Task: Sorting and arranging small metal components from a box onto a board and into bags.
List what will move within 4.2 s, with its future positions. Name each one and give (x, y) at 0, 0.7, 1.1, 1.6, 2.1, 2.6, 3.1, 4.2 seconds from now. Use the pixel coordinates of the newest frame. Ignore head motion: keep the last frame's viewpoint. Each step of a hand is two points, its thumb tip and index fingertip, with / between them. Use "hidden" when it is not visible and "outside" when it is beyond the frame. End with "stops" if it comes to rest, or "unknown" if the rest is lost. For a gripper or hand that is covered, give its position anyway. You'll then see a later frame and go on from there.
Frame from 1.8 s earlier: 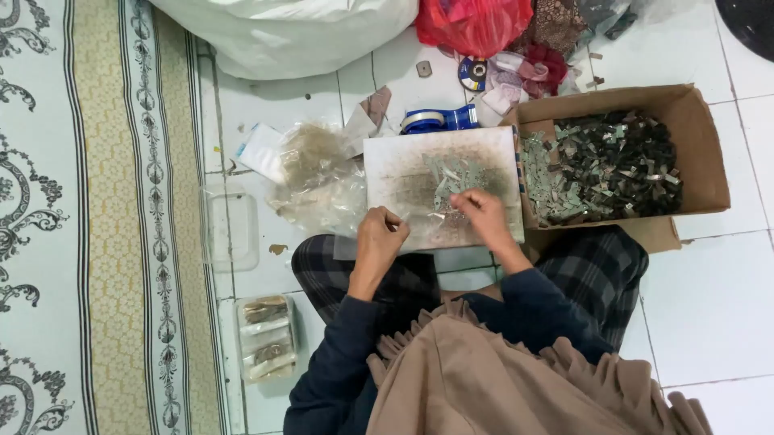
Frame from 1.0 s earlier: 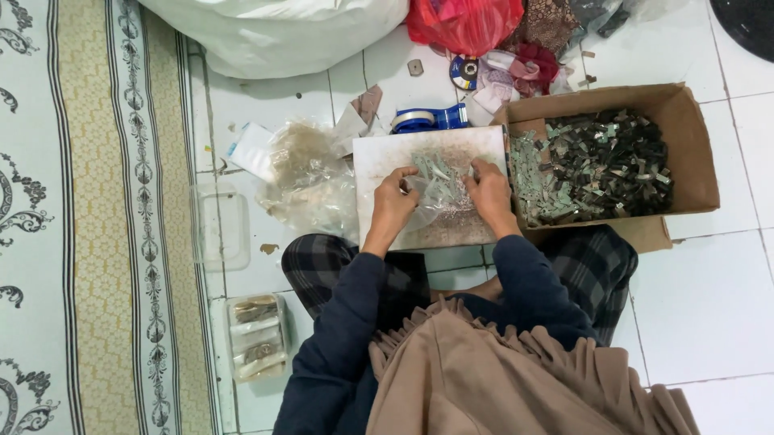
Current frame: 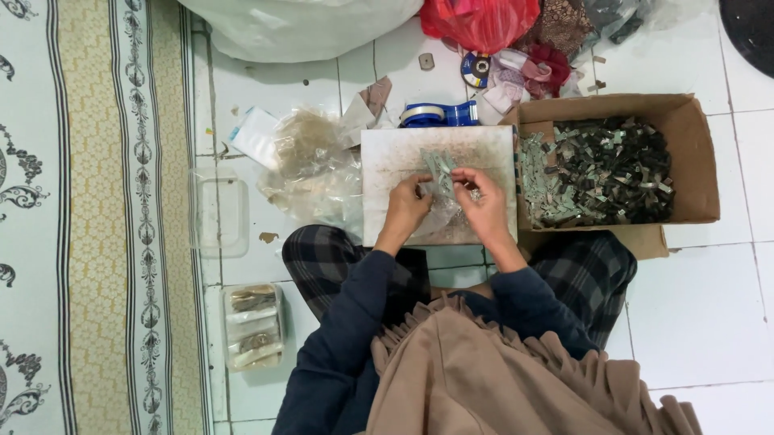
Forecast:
small clear plastic bag: (437, 208) (410, 207) (421, 198) (416, 200) (418, 200) (409, 185) (409, 211) (399, 204)
left hand: (425, 194)/(428, 178) (389, 203)/(390, 179) (405, 195)/(405, 174) (395, 195)/(399, 170) (397, 198)/(398, 172) (391, 190)/(392, 162) (385, 211)/(384, 180) (373, 203)/(370, 171)
right hand: (453, 185)/(451, 172) (425, 164)/(430, 159) (456, 153)/(453, 146) (443, 160)/(445, 153) (448, 149)/(449, 147) (461, 140)/(457, 134) (449, 156)/(453, 155) (473, 170)/(477, 166)

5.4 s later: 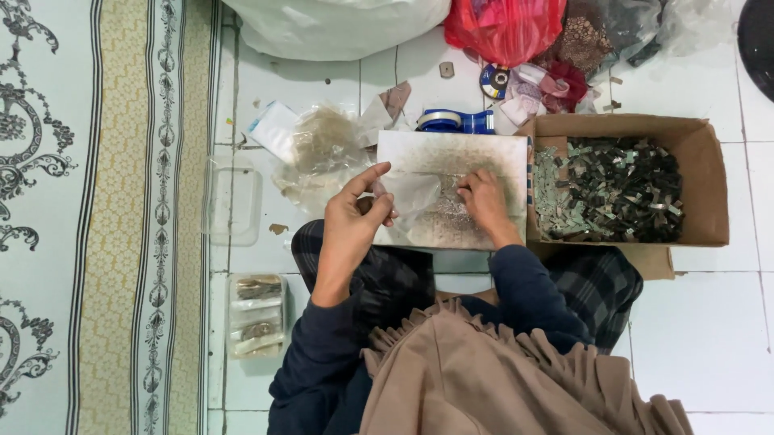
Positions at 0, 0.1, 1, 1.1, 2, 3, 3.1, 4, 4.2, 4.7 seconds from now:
small clear plastic bag: (412, 198) (415, 200) (420, 193) (419, 193) (449, 183) (454, 181) (452, 177) (452, 182) (455, 178) (444, 179)
thin stack of metal strips: hidden hidden hidden hidden hidden hidden hidden (509, 164) (485, 166) hidden
left hand: (385, 199)/(382, 166) (388, 200)/(386, 168) (397, 192)/(397, 164) (394, 196)/(393, 166) (429, 186)/(431, 158) (434, 181)/(437, 153) (427, 179)/(428, 152) (432, 186)/(433, 156) (434, 182)/(435, 153) (422, 186)/(423, 152)
right hand: (458, 191)/(461, 186) (463, 191)/(467, 187) (474, 180)/(477, 176) (470, 189)/(476, 179) (467, 189)/(476, 186) (469, 164)/(471, 149) (485, 154)/(484, 145) (514, 159)/(521, 140) (492, 161)/(502, 149) (462, 189)/(472, 179)

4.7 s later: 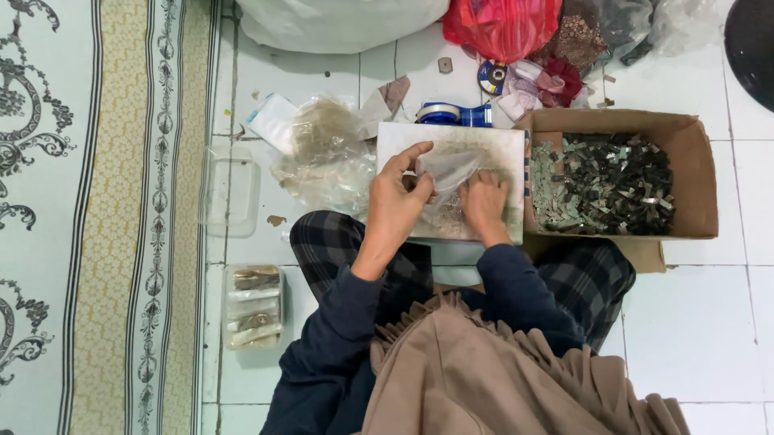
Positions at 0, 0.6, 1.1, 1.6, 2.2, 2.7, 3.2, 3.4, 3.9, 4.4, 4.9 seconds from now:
small clear plastic bag: (447, 170) (442, 171) (444, 168) (435, 170) (435, 172) stops
left hand: (427, 176)/(427, 144) (420, 177)/(423, 149) (423, 174)/(424, 145) (412, 174)/(414, 145) (414, 178)/(414, 148) (411, 179)/(413, 151) stops
right hand: (461, 186)/(471, 176) (461, 185)/(467, 181) (459, 155)/(463, 140) (447, 183)/(454, 182) (438, 181)/(453, 180) (436, 179)/(449, 172) (442, 186)/(451, 185) (439, 182)/(451, 179) (449, 193)/(458, 183) (448, 194)/(457, 192) (453, 187)/(461, 170)

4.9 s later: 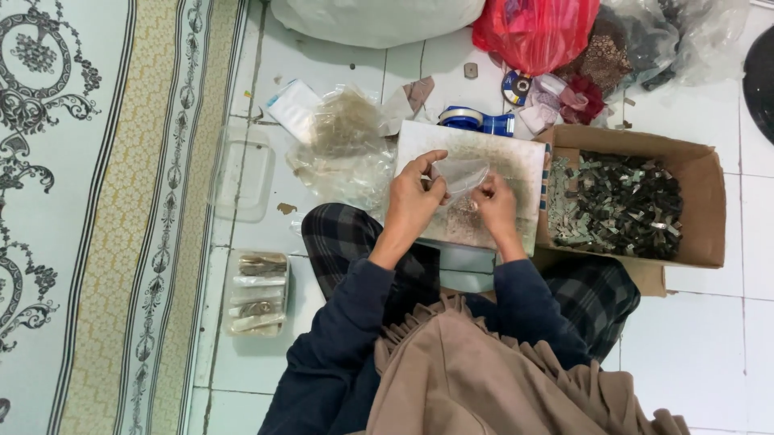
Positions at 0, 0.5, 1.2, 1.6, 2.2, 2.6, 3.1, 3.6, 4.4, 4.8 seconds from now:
small clear plastic bag: (461, 178) (454, 169) (445, 166) (444, 172) (469, 175) (456, 190) (467, 157) (436, 208) (448, 209) (447, 205)
left hand: (438, 181)/(442, 153) (430, 171)/(432, 144) (399, 173)/(397, 152) (416, 203)/(401, 175) (436, 199)/(430, 196) (434, 212)/(429, 199) (430, 169)/(437, 164) (402, 177)/(420, 162) (452, 212)/(450, 181) (457, 210)/(459, 180)
right hand: (472, 192)/(482, 177) (482, 161)/(491, 145) (445, 166)/(447, 161) (439, 161)/(430, 162) (522, 120)/(502, 109) (483, 151)/(471, 146) (508, 140)/(500, 131) (475, 246)/(465, 241) (467, 245)/(465, 237) (460, 249)/(463, 241)

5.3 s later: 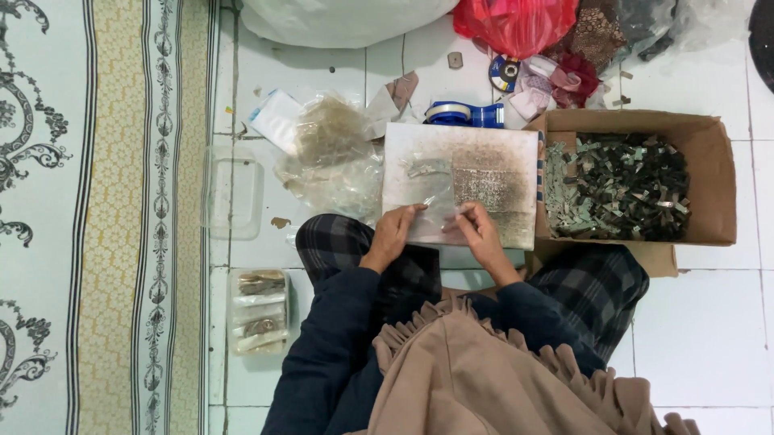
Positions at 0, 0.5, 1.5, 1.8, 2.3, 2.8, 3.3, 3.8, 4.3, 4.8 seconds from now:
left hand: (412, 207)/(426, 205) (415, 206)/(410, 201) (430, 225)/(432, 202) (426, 230)/(428, 209) (413, 212)/(411, 210) (421, 220)/(427, 209) (422, 201)/(428, 193) (419, 218)/(421, 214) (417, 209)/(418, 205) (424, 219)/(432, 209)
right hand: (451, 216)/(452, 210) (445, 183)/(453, 177) (430, 218)/(431, 196) (443, 222)/(434, 205) (440, 210)/(442, 198) (437, 208)/(439, 201) (449, 204)/(446, 196) (448, 219)/(444, 209) (448, 203)/(449, 190) (447, 203)/(448, 199)

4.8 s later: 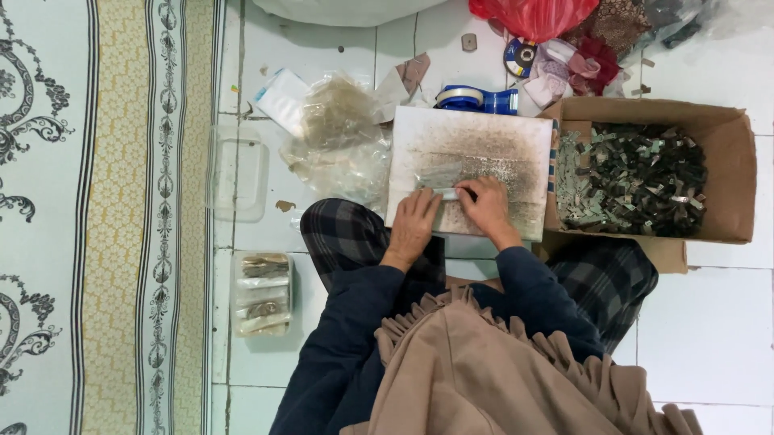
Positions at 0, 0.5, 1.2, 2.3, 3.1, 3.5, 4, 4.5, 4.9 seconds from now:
small clear plastic bag: (443, 193) (437, 189) (438, 182) (440, 182) (443, 187) (435, 192) (439, 190) (429, 202) (329, 242)
left hand: (433, 207)/(441, 197) (459, 219)/(445, 186) (456, 217)/(453, 185) (454, 214)/(455, 184) (456, 216)/(458, 187) (457, 220)/(454, 197) (459, 221)/(456, 196) (411, 212)/(385, 201) (326, 246)/(304, 240)
right hand: (457, 191)/(458, 187) (454, 188)/(456, 184) (507, 97)/(505, 98) (523, 95)/(520, 99) (473, 159)/(470, 154) (443, 187)/(440, 183) (442, 188)/(452, 162) (435, 200)/(447, 190) (337, 249)/(335, 223)

